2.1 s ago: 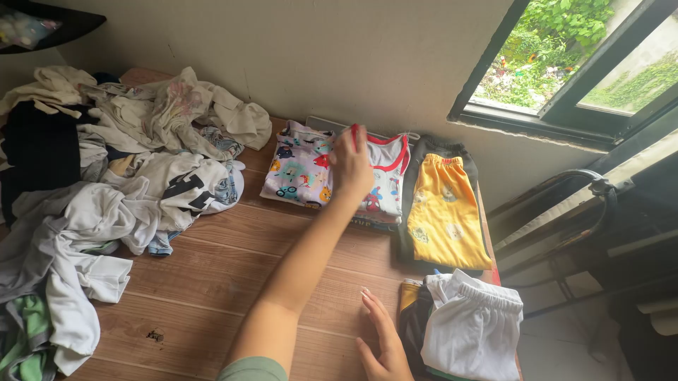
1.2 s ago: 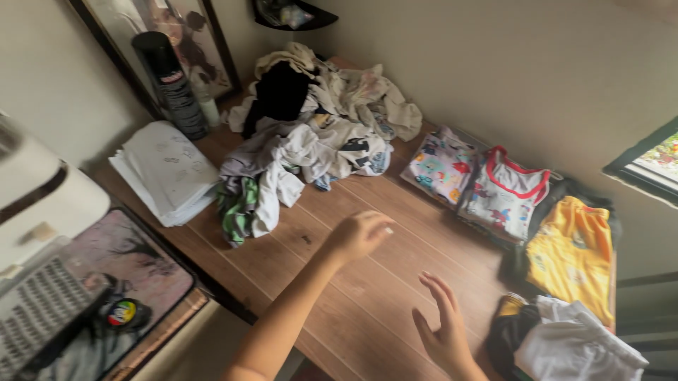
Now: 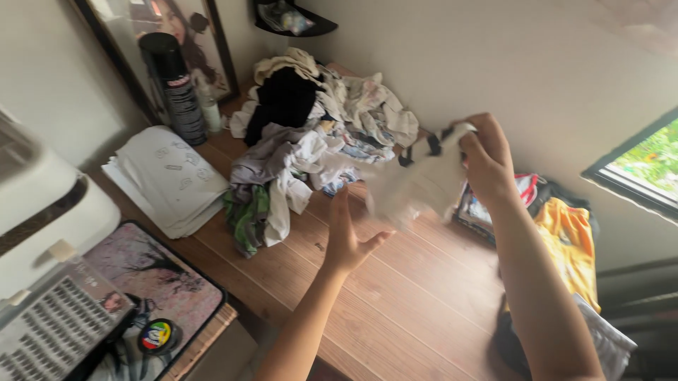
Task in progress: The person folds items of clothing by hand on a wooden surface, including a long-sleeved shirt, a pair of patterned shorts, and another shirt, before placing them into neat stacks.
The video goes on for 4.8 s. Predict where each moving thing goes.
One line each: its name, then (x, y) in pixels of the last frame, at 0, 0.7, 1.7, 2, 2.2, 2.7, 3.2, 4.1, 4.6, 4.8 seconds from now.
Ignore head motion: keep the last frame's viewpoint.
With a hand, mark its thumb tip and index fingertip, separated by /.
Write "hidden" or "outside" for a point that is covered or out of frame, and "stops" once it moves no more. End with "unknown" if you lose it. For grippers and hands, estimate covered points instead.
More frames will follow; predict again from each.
white long-sleeved GAP shirt: (415, 182) (420, 349) (436, 343) (421, 297) (404, 325) (404, 300) (448, 240) (459, 298) (405, 282) (410, 281)
left hand: (387, 231)/(349, 188) (379, 249)/(368, 232) (447, 250)/(449, 242) (415, 215)/(405, 224) (389, 214)/(369, 229) (338, 190)/(342, 192) (323, 155)/(337, 160) (340, 194)/(368, 178) (343, 270)/(316, 248) (360, 300)/(344, 269)
right hand: (464, 136)/(458, 125) (466, 283)/(468, 272) (485, 330)/(482, 317) (483, 254)/(497, 248) (417, 310)/(436, 297) (486, 313)/(483, 299) (662, 257)/(644, 243) (605, 283)/(594, 251) (474, 312)/(501, 281) (482, 340)/(487, 313)

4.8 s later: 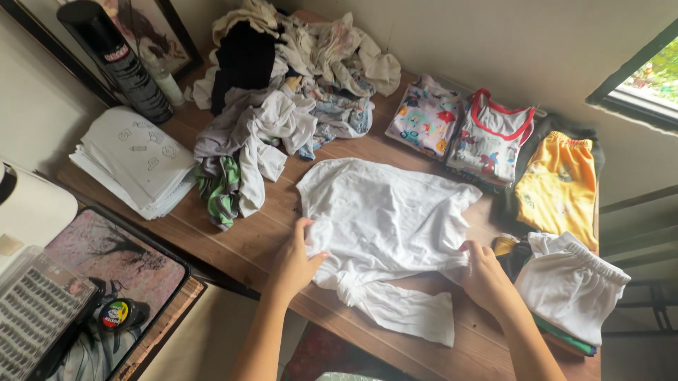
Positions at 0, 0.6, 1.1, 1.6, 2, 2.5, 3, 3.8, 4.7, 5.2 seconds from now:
white long-sleeved GAP shirt: (383, 224) (380, 277) (359, 259) (359, 268) (366, 272) (368, 269) (366, 280) (395, 291) (384, 274) (390, 291)
left hand: (326, 251)/(308, 223) (306, 235)/(292, 228) (279, 188)/(268, 186) (271, 187)/(274, 182) (277, 200)/(276, 182) (279, 198)/(274, 189) (266, 217)/(261, 200) (259, 211)/(251, 211) (214, 227)/(220, 212) (269, 229)/(262, 224)
right hand: (457, 273)/(463, 246) (428, 207)/(426, 192) (388, 142)/(387, 140) (358, 281)/(353, 271) (443, 229)/(448, 197) (469, 218)/(474, 216) (495, 248)/(492, 248) (605, 297)/(630, 304) (597, 299)/(609, 291) (517, 244)/(536, 234)

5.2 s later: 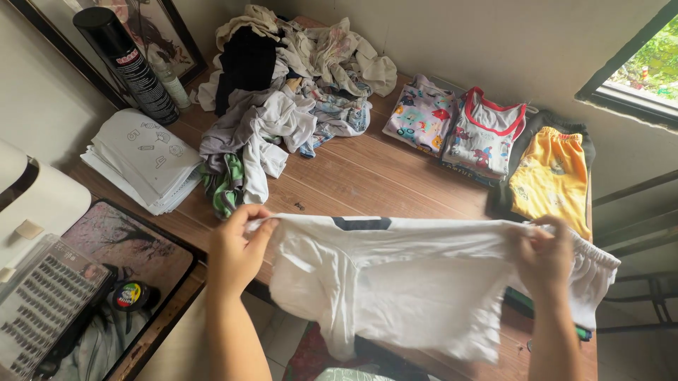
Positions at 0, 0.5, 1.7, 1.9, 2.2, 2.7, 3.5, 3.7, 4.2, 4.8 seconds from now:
white long-sleeved GAP shirt: (392, 275) (379, 233) (384, 228) (384, 230) (383, 230) (379, 229) (384, 230) (385, 229) (374, 222) (375, 224)
left hand: (275, 216)/(268, 212) (304, 161)/(301, 155) (363, 199)/(362, 173) (363, 198)/(363, 173) (360, 199)/(360, 175) (340, 206)/(341, 193) (337, 181)/(335, 179) (343, 180)/(338, 177) (447, 209)/(445, 204) (434, 208)/(434, 204)
right hand: (517, 230)/(535, 220) (460, 202)/(456, 198) (364, 285)/(370, 257) (392, 337)/(394, 307) (423, 354)/(422, 334) (476, 192)/(470, 190) (472, 199)/(474, 202) (473, 203)/(474, 208) (456, 207)/(461, 202) (456, 213)/(467, 203)

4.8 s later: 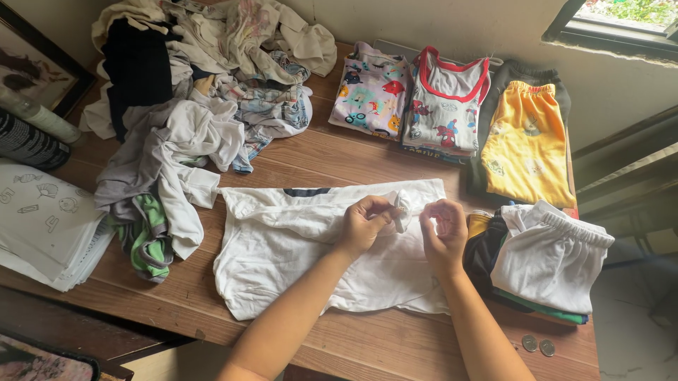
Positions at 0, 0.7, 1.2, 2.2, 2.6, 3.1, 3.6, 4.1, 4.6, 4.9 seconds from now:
left hand: (394, 214)/(393, 208) (406, 225)/(403, 224) (387, 204)/(387, 213) (411, 230)/(405, 208) (412, 233)/(408, 207) (412, 233)/(409, 206) (413, 234)/(410, 208) (413, 233)/(409, 206) (406, 231)/(407, 203) (409, 228)/(407, 196)
right hand: (418, 218)/(429, 205) (417, 216)/(418, 211) (417, 212)/(426, 207) (482, 193)/(477, 195) (484, 196)/(473, 197) (489, 198)/(481, 198) (489, 197)/(481, 197) (479, 199)/(474, 195) (444, 213)/(441, 209) (465, 203)/(462, 202)

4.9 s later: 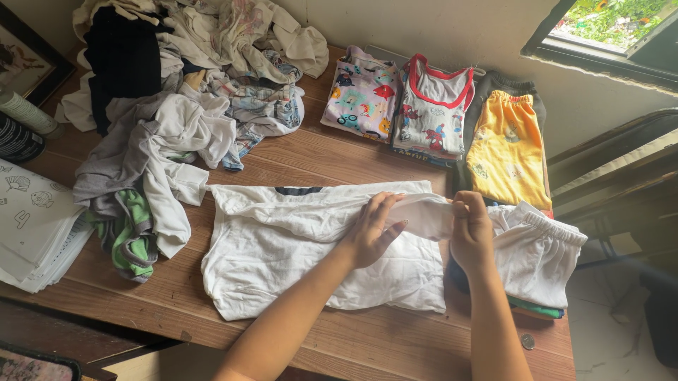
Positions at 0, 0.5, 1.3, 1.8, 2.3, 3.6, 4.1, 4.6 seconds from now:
white long-sleeved GAP shirt: (323, 247) (322, 245) (333, 246) (327, 248) (322, 241) (338, 236) (326, 243) (327, 246)
left hand: (403, 226)/(399, 195) (405, 237)/(402, 201) (328, 242)/(295, 200) (272, 319)/(264, 305) (252, 305)/(250, 297) (268, 250)/(249, 225) (229, 285)/(237, 262) (242, 340)/(257, 319)
right hand: (455, 203)/(452, 202) (445, 209)/(453, 191) (353, 253)/(380, 198) (351, 302)/(349, 271) (348, 242)/(348, 237) (293, 275)/(296, 263) (341, 373)/(305, 332) (415, 308)/(406, 291)

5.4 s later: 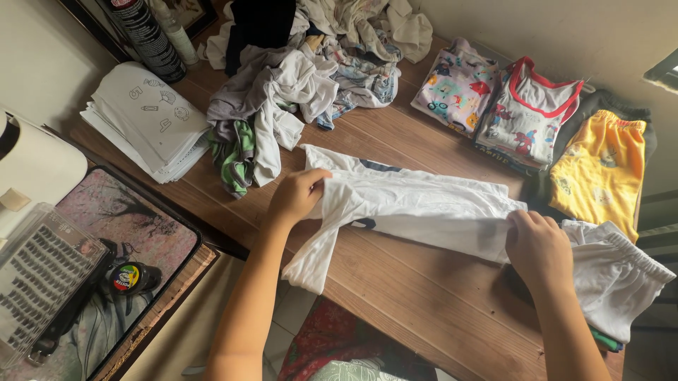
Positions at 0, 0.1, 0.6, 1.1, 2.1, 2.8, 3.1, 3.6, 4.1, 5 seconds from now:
white long-sleeved GAP shirt: (408, 210) (406, 207) (407, 201) (409, 204) (412, 200) (408, 202) (409, 201) (403, 199) (402, 201) (379, 195)
left hand: (325, 185)/(330, 176) (334, 172)/(335, 165) (332, 169)/(327, 166) (334, 171)/(330, 166) (342, 180)/(341, 161) (341, 173)/(337, 167) (346, 192)/(339, 185) (380, 167)/(394, 160) (388, 211)/(380, 175) (413, 165)/(423, 169)
right hand: (513, 228)/(510, 219) (508, 219)/(506, 210) (482, 210)/(476, 192) (314, 275)/(305, 266) (519, 192)/(538, 176) (516, 204)/(508, 195) (508, 214)/(516, 182) (467, 205)/(462, 179) (442, 202)/(466, 178) (470, 186)/(470, 163)

